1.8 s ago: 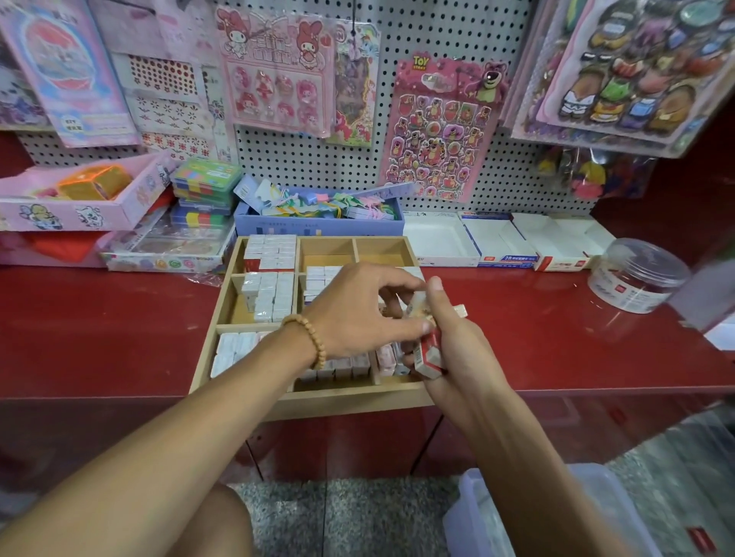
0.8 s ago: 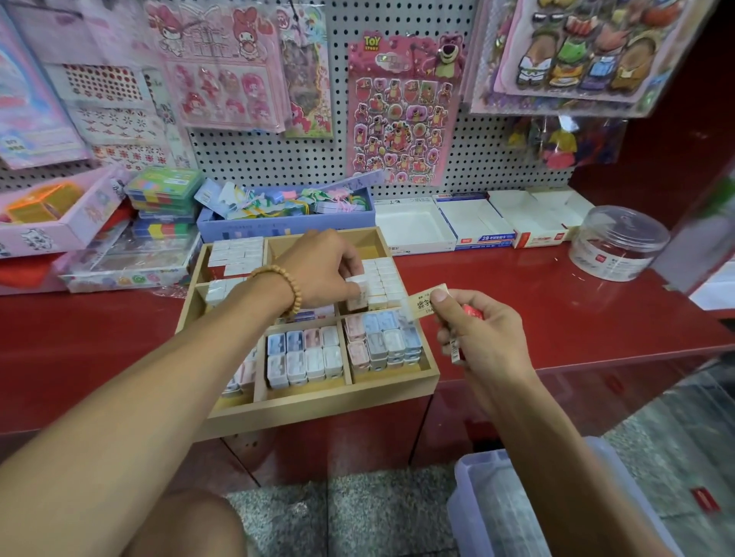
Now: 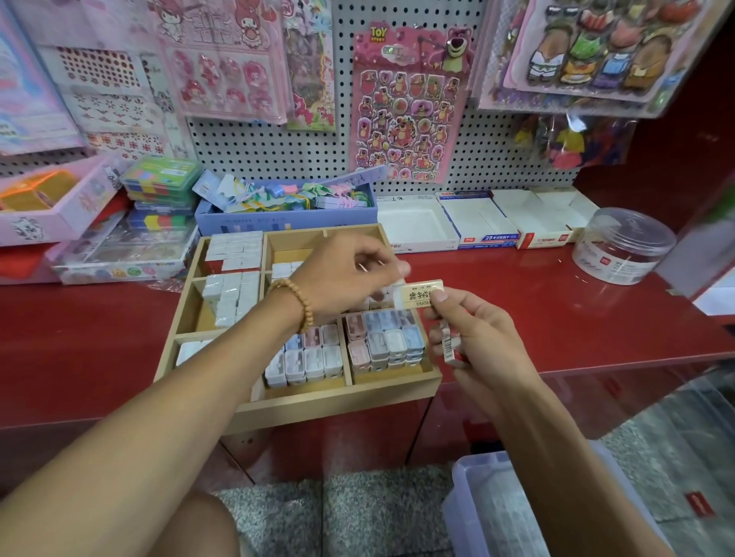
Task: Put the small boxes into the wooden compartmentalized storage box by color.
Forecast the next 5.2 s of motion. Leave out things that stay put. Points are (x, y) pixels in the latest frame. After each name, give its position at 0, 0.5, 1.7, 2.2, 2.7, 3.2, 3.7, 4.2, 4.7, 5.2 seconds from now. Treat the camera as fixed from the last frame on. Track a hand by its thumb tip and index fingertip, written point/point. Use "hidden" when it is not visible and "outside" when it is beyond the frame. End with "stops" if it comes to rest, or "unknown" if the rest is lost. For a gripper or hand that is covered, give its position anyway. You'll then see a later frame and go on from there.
beige small box: (418, 294) (340, 272) (344, 292) hidden hidden hidden hidden hidden hidden hidden
red and white small box: (449, 346) (422, 329) (419, 324) (387, 302) (236, 256) (209, 250) (218, 260) (218, 265) hidden hidden
red and white small box: (457, 342) (431, 313) (433, 303) (403, 276) (295, 259) (279, 247) (274, 241) (249, 230) (207, 259) (198, 261)
left hand: (402, 271)/(397, 274) (339, 271)/(347, 253) (354, 305)/(355, 289) (376, 294)/(366, 299) (230, 251)/(236, 243) (201, 239)/(211, 234) (218, 265)/(221, 257) (209, 264)/(215, 259) (177, 257)/(184, 258) (120, 290)/(120, 279)
right hand: (430, 294)/(422, 300) (427, 309)/(419, 286) (424, 294)/(423, 283) (389, 273)/(400, 258) (288, 256)/(291, 251) (282, 244)/(284, 238) (278, 239)/(281, 235) (255, 228)/(254, 219) (212, 254)/(207, 247) (197, 248)/(202, 256)

